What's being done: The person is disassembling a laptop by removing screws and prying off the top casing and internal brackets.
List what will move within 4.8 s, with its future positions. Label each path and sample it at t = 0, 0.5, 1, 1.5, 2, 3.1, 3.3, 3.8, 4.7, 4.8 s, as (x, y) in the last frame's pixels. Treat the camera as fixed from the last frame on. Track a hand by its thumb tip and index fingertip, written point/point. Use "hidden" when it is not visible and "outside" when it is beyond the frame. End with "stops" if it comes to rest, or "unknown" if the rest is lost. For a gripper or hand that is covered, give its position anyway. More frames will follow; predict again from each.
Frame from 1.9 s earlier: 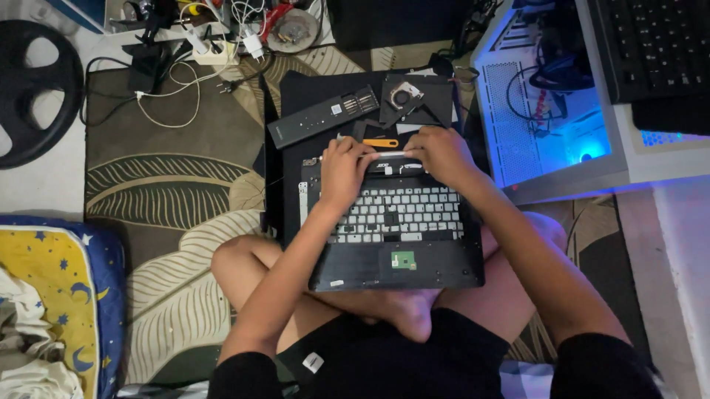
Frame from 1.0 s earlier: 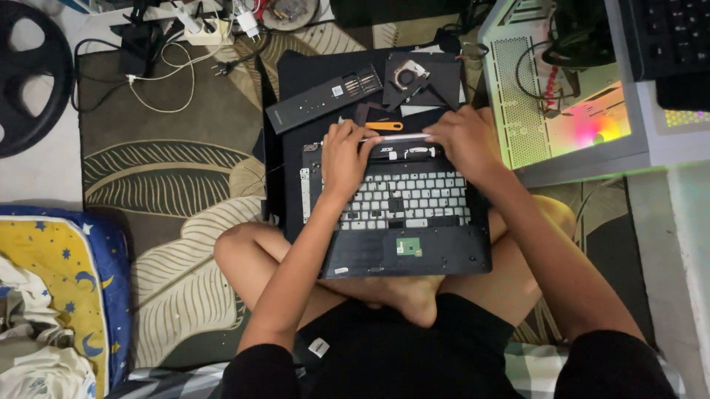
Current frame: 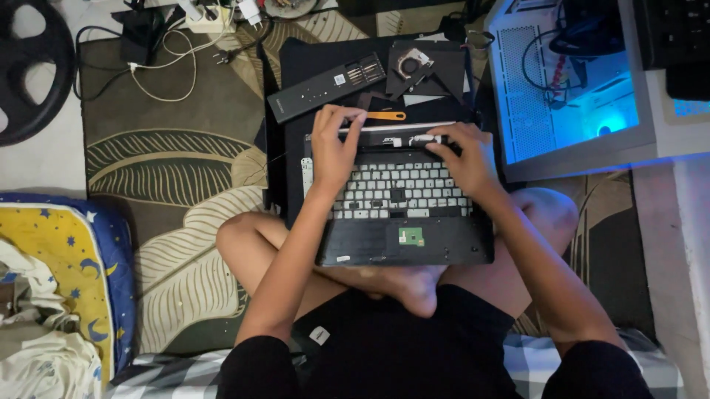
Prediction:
black laptop palmrest casing: (404, 208) (404, 208) (404, 208) (419, 214) (441, 207) (401, 217) (363, 231) (297, 218) (307, 217) (314, 215)
orange-handled brush: (385, 115) (385, 115) (385, 115) (385, 115) (385, 115) (385, 115) (385, 115) (385, 115) (365, 114) (367, 115)
silver metal keyboard backplate: (387, 188) (387, 188) (387, 188) (390, 200) (387, 203) (388, 198) stops
black and white screwdriver: (415, 141) (436, 112) stops
left hand: (363, 116)/(364, 115) (306, 234)/(299, 228) (314, 259)/(331, 263) (315, 257)/(330, 254) (328, 259)/(342, 253) (259, 273)/(287, 242) (266, 257)/(283, 247) (202, 280)/(215, 267) (211, 281)/(234, 262) (218, 275)/(244, 253)
right hand: (427, 144)/(428, 133) (454, 114)/(458, 106) (479, 214)/(501, 208) (502, 222)/(517, 213) (531, 223)/(529, 206) (504, 220)/(505, 198) (474, 211)/(490, 220) (386, 258)/(395, 241) (385, 114)/(388, 107) (381, 114)/(387, 111)

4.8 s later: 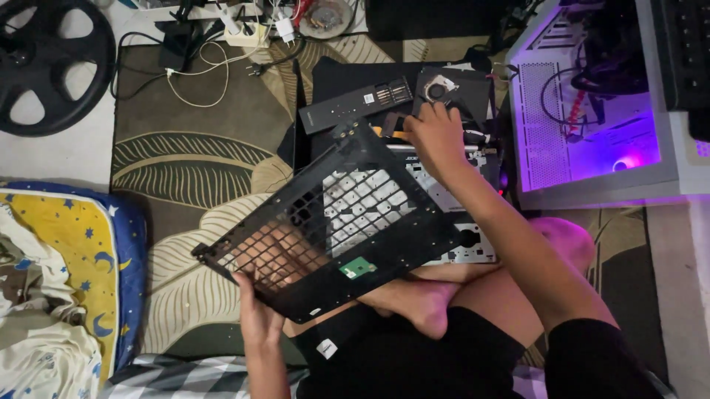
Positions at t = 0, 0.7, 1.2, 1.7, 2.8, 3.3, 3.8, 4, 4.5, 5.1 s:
black laptop palmrest casing: (331, 226) (391, 187) (465, 190) (464, 194) (467, 194) (467, 190) (468, 187) (468, 188) (462, 186) (461, 182)
orange-handled brush: (395, 134) (528, 144) (626, 171) (646, 163) (552, 208) (517, 268) (483, 268) (507, 262) (631, 131) (515, 237)
left hand: (235, 277)/(262, 257) (349, 245)/(343, 236) (410, 257)/(418, 230) (412, 263)/(419, 234) (411, 259)/(418, 233) (410, 258)/(416, 232) (409, 260)/(415, 231) (409, 256)/(414, 231) stops
right hand: (406, 134)/(411, 131) (528, 146)/(534, 142) (661, 176)/(646, 173) (637, 163)/(651, 160) (551, 192)/(572, 193) (502, 261)/(499, 248) (477, 270)/(479, 251) (494, 258)/(511, 249) (651, 114)/(661, 117) (501, 231)/(500, 235)

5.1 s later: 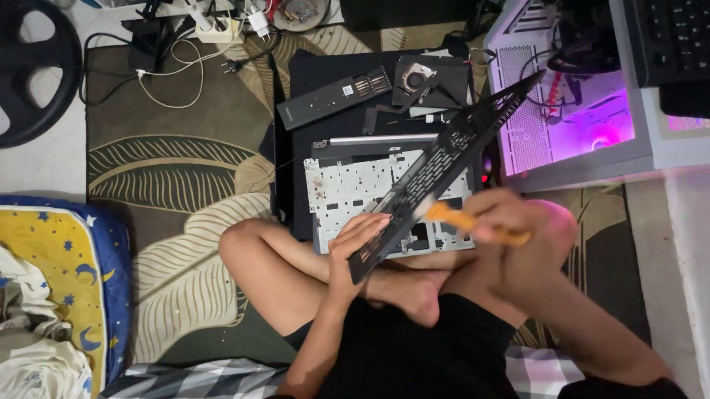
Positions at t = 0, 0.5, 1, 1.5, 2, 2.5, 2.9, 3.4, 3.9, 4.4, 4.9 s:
black laptop palmrest casing: (436, 173) (437, 174) (436, 169) (422, 159) (418, 165) (419, 168) (387, 190) (387, 183) (396, 155) (437, 169) (432, 169)
orange-handled brush: (474, 223) (573, 113) (472, 234) (496, 162) (386, 202) (349, 233) (500, 97) (508, 106) (571, 200) (490, 230) (486, 231)
left hand: (386, 246)/(390, 220) (382, 240)/(388, 220) (382, 231)/(387, 216) (372, 223)/(374, 209) (369, 224)/(362, 202) (370, 234)/(361, 215) (338, 245)/(333, 221) (336, 242)/(331, 217) (339, 226)/(330, 201) (382, 244)/(373, 210) (291, 285)/(277, 262)
right hand: (472, 219)/(471, 223) (602, 100)/(605, 102) (494, 233)/(483, 229) (522, 164)/(503, 151) (411, 208)/(400, 207) (365, 246)/(361, 244) (518, 97)/(516, 92) (525, 104)/(525, 102) (624, 176)/(591, 184) (464, 211)/(466, 217) (463, 219)/(455, 208)

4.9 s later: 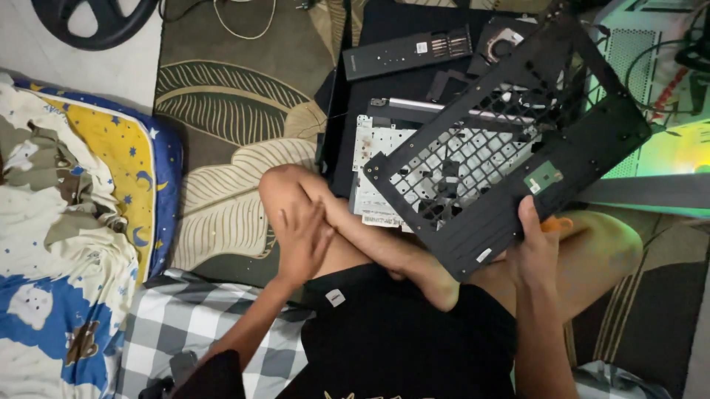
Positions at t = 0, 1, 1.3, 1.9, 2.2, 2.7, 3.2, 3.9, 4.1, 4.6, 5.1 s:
black laptop palmrest casing: (510, 144) (505, 157) (481, 179) (440, 124) (444, 115) (462, 149) (475, 183) (457, 148) (452, 131) (410, 162) (456, 133)
orange-handled brush: (554, 225) (553, 228) (562, 230) (577, 221) (487, 248) (513, 157) (546, 78) (642, 98) (575, 164) (547, 230) (501, 232)
left hand: (332, 229)/(324, 204) (237, 168)/(236, 160) (337, 178)/(338, 190) (401, 164)/(405, 134) (402, 153)/(406, 133) (431, 188)/(436, 169) (433, 208)/(440, 186) (408, 186)/(414, 170) (404, 174)/(409, 157) (432, 283)/(444, 217) (446, 187)/(452, 160)
right hand: (531, 206)/(524, 192) (523, 203)/(516, 205) (526, 214)/(521, 235) (592, 224)/(570, 210) (479, 252)/(474, 258) (524, 156)/(519, 158) (558, 77)/(552, 69) (700, 99)/(653, 108) (583, 163)/(575, 174) (508, 250)/(489, 238) (483, 231)/(456, 192)

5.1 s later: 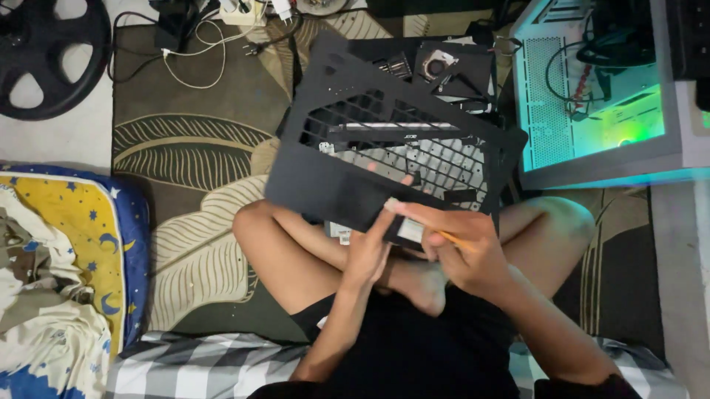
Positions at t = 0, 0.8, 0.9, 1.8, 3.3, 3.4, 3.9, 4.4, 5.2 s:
black laptop palmrest casing: (394, 150) (387, 157) (384, 157) (395, 154) (377, 156) (390, 157) (408, 161) (402, 157) (401, 160)
orange-handled brush: (446, 234) (503, 96) (534, 108) (425, 213) (497, 194) (500, 197) (521, 196) (513, 198) (505, 210)
left hand: (395, 200)/(396, 175) (400, 224)/(389, 183) (395, 219)/(382, 177) (378, 206)/(386, 187) (338, 195)/(348, 166) (353, 196)/(358, 168) (359, 196)/(351, 170) (385, 202)/(363, 169) (394, 196)/(369, 178)
right hand: (429, 237)/(402, 205) (499, 86)/(487, 87) (537, 98)/(520, 97) (411, 210)/(409, 210) (468, 193)/(488, 206) (465, 199)/(495, 215) (488, 192)/(515, 208) (479, 196)/(507, 211) (460, 200)/(489, 216)

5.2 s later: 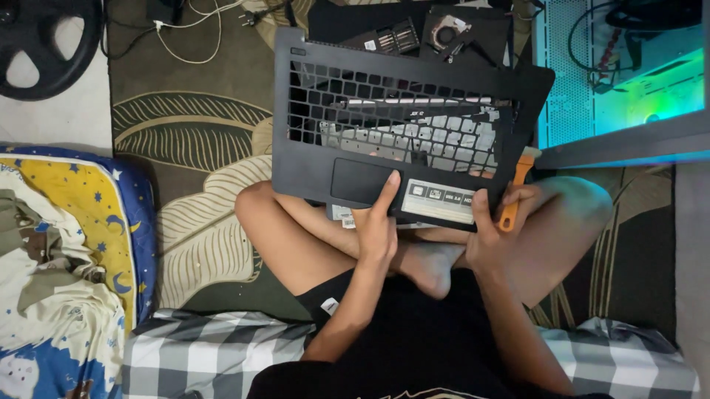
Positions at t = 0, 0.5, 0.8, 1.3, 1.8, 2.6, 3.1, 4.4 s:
black laptop palmrest casing: (405, 135) (412, 133) (495, 98) (353, 113) (221, 145) (222, 153) (255, 158) (419, 201)
orange-handled brush: (517, 191) (524, 190) (576, 233) (433, 245) (538, 213) (528, 238) (641, 267) (550, 230)
silver metal keyboard backplate: (406, 150) (406, 150) (406, 150) (406, 150) (418, 163) (422, 171) (482, 200) (415, 181)
left hand: (397, 175)/(371, 155) (357, 176)/(371, 157) (358, 200)/(346, 157) (294, 205)/(307, 161) (177, 237)/(175, 202) (176, 241)/(176, 210) (185, 238)/(194, 205) (347, 175)/(337, 184)
right hand: (468, 179)/(500, 197) (494, 200)/(510, 197) (515, 219)/(544, 186) (368, 277)/(378, 247) (488, 208)/(531, 207) (503, 237)/(525, 244) (601, 261)/(631, 259) (523, 214)/(547, 227)

